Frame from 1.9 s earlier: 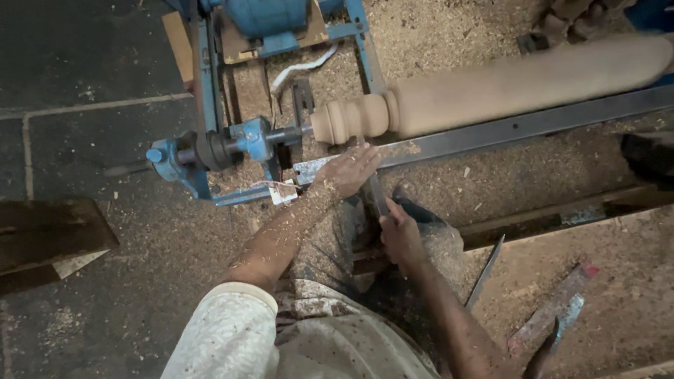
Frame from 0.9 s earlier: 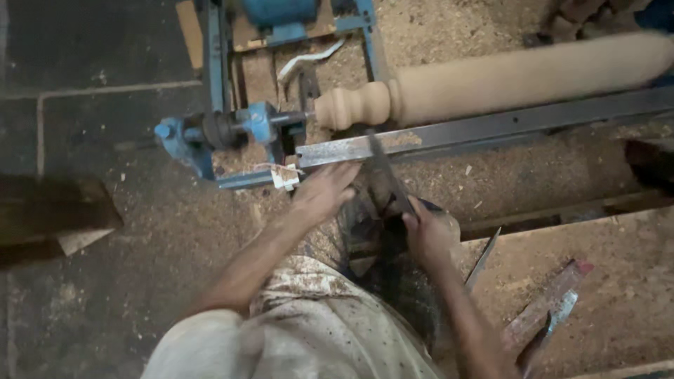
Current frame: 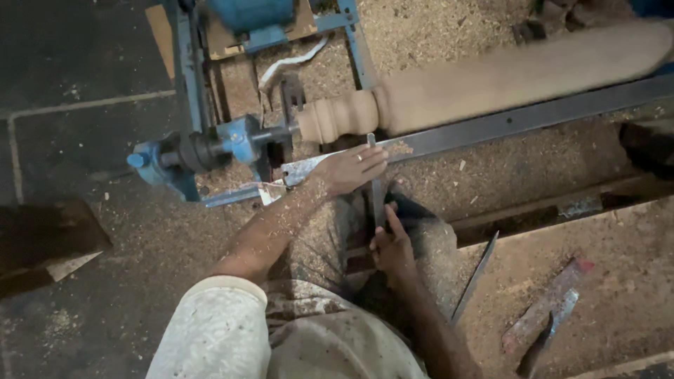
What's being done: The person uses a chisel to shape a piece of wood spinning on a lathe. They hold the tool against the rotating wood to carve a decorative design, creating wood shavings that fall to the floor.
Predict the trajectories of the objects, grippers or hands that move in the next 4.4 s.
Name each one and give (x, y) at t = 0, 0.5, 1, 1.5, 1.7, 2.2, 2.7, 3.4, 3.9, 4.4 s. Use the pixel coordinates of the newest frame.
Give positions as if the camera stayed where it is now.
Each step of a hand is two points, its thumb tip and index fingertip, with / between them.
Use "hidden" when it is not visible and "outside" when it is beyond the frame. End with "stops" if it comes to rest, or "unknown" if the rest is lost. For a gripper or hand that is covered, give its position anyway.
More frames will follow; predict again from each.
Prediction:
left hand: (363, 176)/(383, 161) (364, 174)/(377, 158) (358, 173)/(374, 155) (357, 172)/(371, 156) (354, 174)/(374, 157) (359, 172)/(374, 157) (363, 169)/(371, 154) (362, 172)/(368, 151) stops
right hand: (377, 230)/(384, 210) (387, 226)/(389, 202) (397, 219)/(398, 193) (374, 225)/(377, 205) (366, 228)/(371, 208) (381, 228)/(383, 207) (386, 221)/(387, 200) (391, 218)/(389, 196) (392, 213)/(388, 190) (400, 208)/(396, 188)

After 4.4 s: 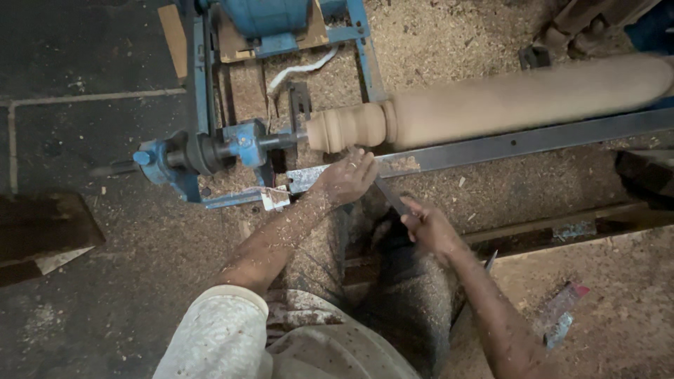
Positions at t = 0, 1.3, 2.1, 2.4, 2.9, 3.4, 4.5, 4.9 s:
narrow flat steel chisel: (392, 197) (380, 200) (374, 206) (377, 204) (384, 205) (378, 203) (369, 221) (363, 207)
left hand: (366, 177)/(372, 160) (363, 186)/(371, 167) (365, 189)/(382, 172) (364, 187)/(379, 170) (368, 188)/(382, 170) (368, 186)/(386, 167) (354, 205)/(341, 180) (361, 185)/(381, 169)
right hand: (404, 220)/(401, 200) (388, 228)/(386, 206) (372, 242)/(378, 222) (379, 240)/(385, 217) (390, 236)/(394, 216) (374, 234)/(379, 216) (365, 256)/(363, 253) (353, 227)/(365, 208)

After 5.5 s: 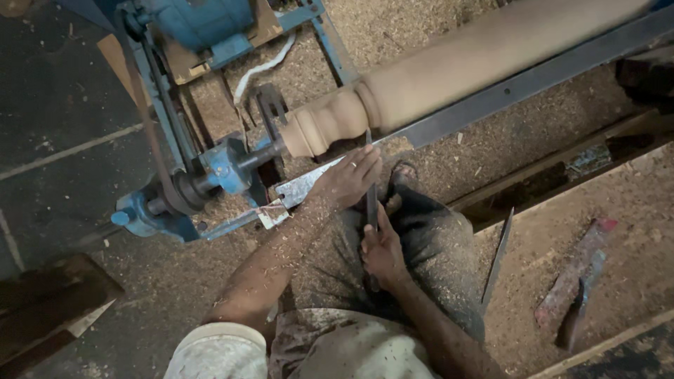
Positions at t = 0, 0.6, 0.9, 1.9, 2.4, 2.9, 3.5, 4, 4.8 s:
narrow flat steel chisel: (372, 205) (377, 207) (378, 206) (384, 205) (467, 241) (485, 259) (497, 260) (514, 291) (378, 209)
left hand: (368, 180)/(378, 159) (367, 182)/(380, 160) (370, 179)/(381, 158) (366, 174)/(383, 156) (361, 217)/(362, 197) (329, 246)/(320, 236) (377, 195)/(341, 169) (493, 288)/(495, 270) (365, 185)/(380, 166)
right hand: (365, 227)/(374, 202) (374, 228)/(379, 204) (375, 226)/(380, 202) (389, 212)/(381, 198) (466, 266)/(476, 246) (470, 296)/(474, 301) (485, 291)/(494, 294) (544, 312)/(546, 294) (371, 242)/(380, 227)

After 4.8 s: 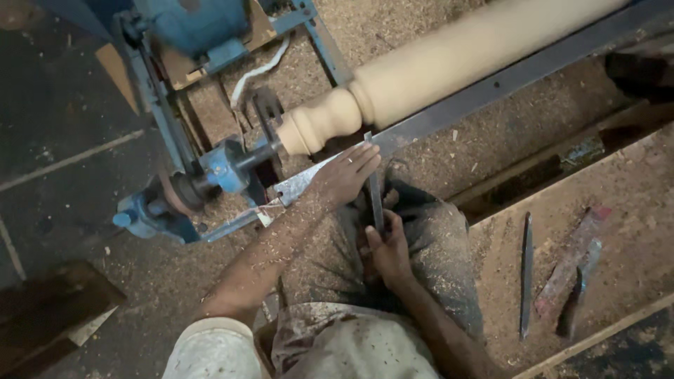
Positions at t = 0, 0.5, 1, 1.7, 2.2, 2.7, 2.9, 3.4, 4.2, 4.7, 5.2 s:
narrow flat steel chisel: (376, 198) (372, 195) (373, 195) (359, 195) (371, 196) (397, 182) (394, 182) (378, 191) (355, 191) (348, 187) (369, 196)
left hand: (363, 175)/(376, 155) (366, 179)/(378, 151) (371, 176)/(377, 147) (364, 169)/(370, 149) (369, 166)/(370, 152) (375, 176)/(377, 157) (377, 172)/(376, 159) (373, 164)/(373, 154) (373, 156)/(372, 140) (369, 161)/(372, 147) (375, 164)/(378, 149)
right hand: (370, 231)/(378, 217) (371, 220)/(376, 202) (370, 218)/(377, 198) (352, 217)/(362, 197) (371, 216)/(370, 203) (406, 201)/(402, 183) (401, 203)/(398, 182) (378, 209)/(380, 188) (348, 207)/(356, 193) (348, 199)/(328, 196) (367, 211)/(368, 194)

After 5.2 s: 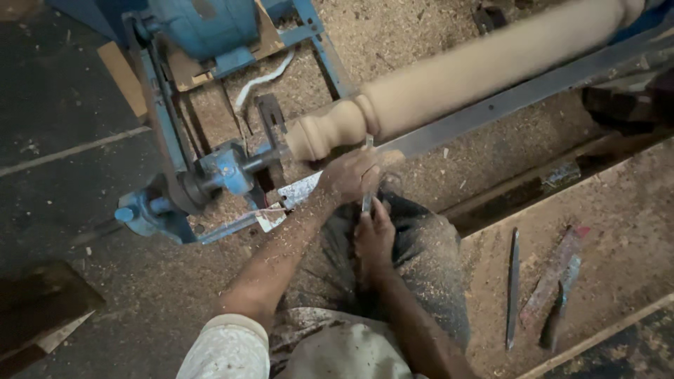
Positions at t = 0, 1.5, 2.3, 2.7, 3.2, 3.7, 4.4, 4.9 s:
narrow flat steel chisel: (366, 200) (369, 198) (379, 198) (397, 180) (398, 175) (403, 169) (390, 183) (374, 198)
left hand: (375, 170)/(378, 155) (378, 177)/(376, 166) (382, 188)/(379, 166) (381, 190)/(387, 155) (380, 191)/(390, 160) (379, 192)/(388, 157) (383, 189)/(382, 158) (381, 182)/(375, 164)
right hand: (363, 215)/(365, 199) (367, 213)/(369, 198) (382, 215)/(376, 215) (410, 193)/(401, 180) (414, 188)/(404, 176) (430, 182)/(412, 174) (401, 201)/(399, 187) (375, 212)/(377, 196)

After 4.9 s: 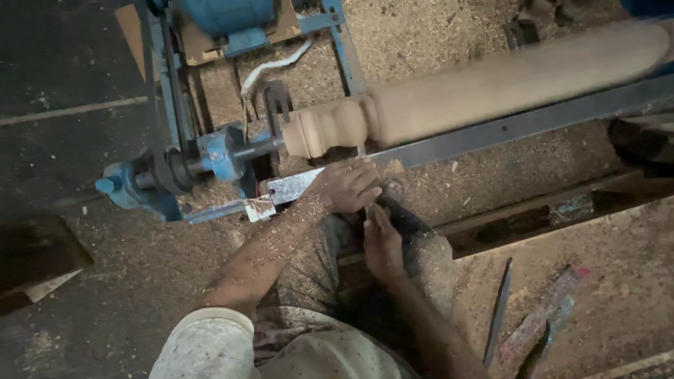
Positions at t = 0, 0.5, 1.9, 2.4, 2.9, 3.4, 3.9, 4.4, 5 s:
narrow flat steel chisel: (370, 205) (368, 208) (404, 175) (414, 212) (444, 293) (458, 294) (458, 294) (458, 294) hidden
wide blue-bladed chisel with dark handle: (548, 335) (548, 335) (548, 335) (548, 335) (548, 335) (565, 351) (444, 260) (403, 185) (391, 191)
left hand: (378, 191)/(374, 172) (376, 192)/(375, 170) (376, 192)/(388, 160) (383, 200)/(394, 174) (356, 236)/(361, 215) (348, 253)/(350, 240) (338, 232)/(338, 209) (356, 196)/(374, 171) (357, 187)/(370, 165)
right hand: (368, 220)/(373, 204) (368, 220)/(369, 209) (422, 191)/(414, 179) (438, 238)/(431, 225) (429, 327)/(443, 319) (465, 329)/(474, 316) (439, 291)/(439, 267) (412, 218)/(408, 189) (393, 230)/(397, 204)

